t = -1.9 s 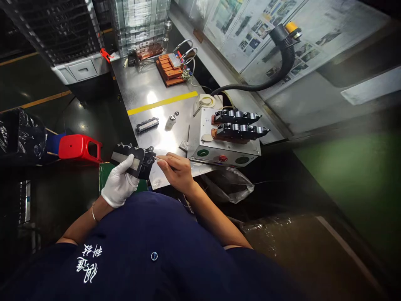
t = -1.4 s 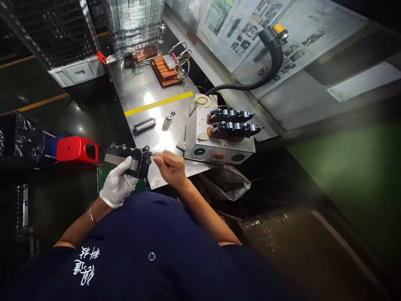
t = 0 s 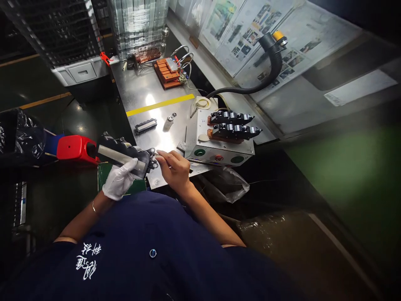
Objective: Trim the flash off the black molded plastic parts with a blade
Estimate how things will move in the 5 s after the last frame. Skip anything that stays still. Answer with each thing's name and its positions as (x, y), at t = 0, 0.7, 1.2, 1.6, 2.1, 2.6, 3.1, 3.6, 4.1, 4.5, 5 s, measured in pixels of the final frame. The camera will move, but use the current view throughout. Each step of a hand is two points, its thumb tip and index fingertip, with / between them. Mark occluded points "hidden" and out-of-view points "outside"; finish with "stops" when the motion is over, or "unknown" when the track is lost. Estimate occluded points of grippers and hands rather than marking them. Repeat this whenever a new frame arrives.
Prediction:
black molded plastic part: (124, 156) (125, 156) (125, 156) (130, 155) (140, 162) (143, 165) (132, 156) (128, 159) (141, 175) (135, 169) (140, 191)
thin trimming blade: (157, 154) (158, 161) (159, 161) (165, 180) (165, 174) (165, 174) (182, 151) (167, 163) (161, 179) (162, 171) (153, 172)
left hand: (138, 160)/(136, 150) (144, 162)/(142, 160) (144, 160)/(143, 161) (145, 161)/(145, 163) (151, 165)/(152, 167) (150, 166)/(151, 169) (145, 159)/(146, 161) (144, 166)/(144, 172) (136, 164)/(141, 170) (130, 162)/(133, 166) (141, 174)/(139, 182)
right hand: (162, 154)/(159, 155) (158, 162)/(162, 172) (159, 161)/(166, 173) (162, 184)/(171, 185) (159, 185)/(172, 176) (158, 185)/(175, 180) (165, 152)/(177, 160) (156, 160)/(157, 172) (151, 191)/(145, 171) (144, 169)/(144, 163) (148, 172)/(146, 174)

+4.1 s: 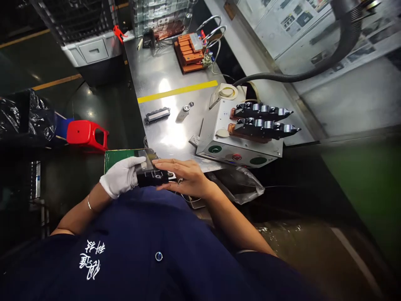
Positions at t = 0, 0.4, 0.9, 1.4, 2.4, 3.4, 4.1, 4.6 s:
black molded plastic part: (149, 170) (143, 163) (147, 187) (148, 185) (149, 180) (151, 175) (146, 163) (145, 165)
thin trimming blade: (172, 176) (174, 168) (164, 167) (161, 173) (163, 174) (166, 172) (170, 158) (164, 151)
left hand: (145, 157)/(150, 163) (139, 155)/(142, 159) (150, 169)/(147, 177) (146, 166)/(143, 174) (146, 159)/(140, 171) (148, 157)/(143, 167) (146, 138)/(147, 150) (146, 137)/(150, 148)
right hand: (160, 188)/(154, 166) (154, 164)/(154, 156) (158, 167)/(155, 169) (162, 170)/(172, 184) (165, 171)/(175, 184) (157, 187)/(170, 179) (169, 159)/(170, 169) (166, 152)/(164, 156)

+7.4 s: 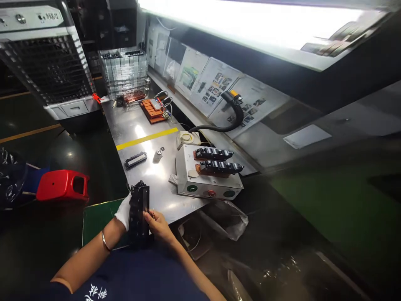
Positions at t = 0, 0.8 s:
black molded plastic part: (139, 213) (137, 138)
thin trimming blade: (150, 214) (162, 189)
left hand: (138, 188)/(147, 199) (138, 143)/(133, 136)
right hand: (145, 211)/(143, 218) (158, 189)/(162, 194)

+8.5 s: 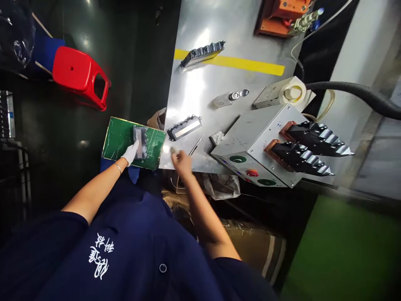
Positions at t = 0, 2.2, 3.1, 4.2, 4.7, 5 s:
round beige pad: (174, 151) (193, 144) stops
small folded white cloth: (217, 138) (227, 134) (243, 96) (142, 156) (187, 140) (219, 129)
right hand: (176, 155)/(178, 157) (207, 136)/(214, 134) (237, 103)/(244, 95) (144, 165)/(140, 159) unknown

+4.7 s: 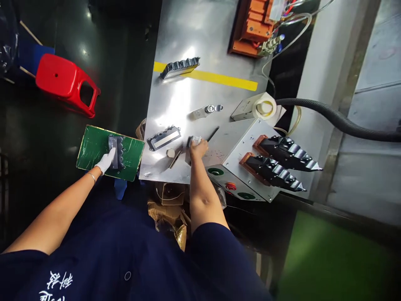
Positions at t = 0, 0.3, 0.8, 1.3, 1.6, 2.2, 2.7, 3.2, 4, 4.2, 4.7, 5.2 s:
black molded plastic part: (117, 151) (117, 152) (130, 167) (81, 188) (72, 201) (66, 208) (64, 214) (59, 210) (55, 216) (54, 217) (56, 202) (58, 194)
thin trimming blade: (175, 158) (179, 156) (153, 161) (126, 166) (122, 167) (124, 176) (124, 185) (123, 190) (120, 199) (119, 199) (121, 188) (115, 188)
small folded white cloth: (162, 149) (193, 138) stops

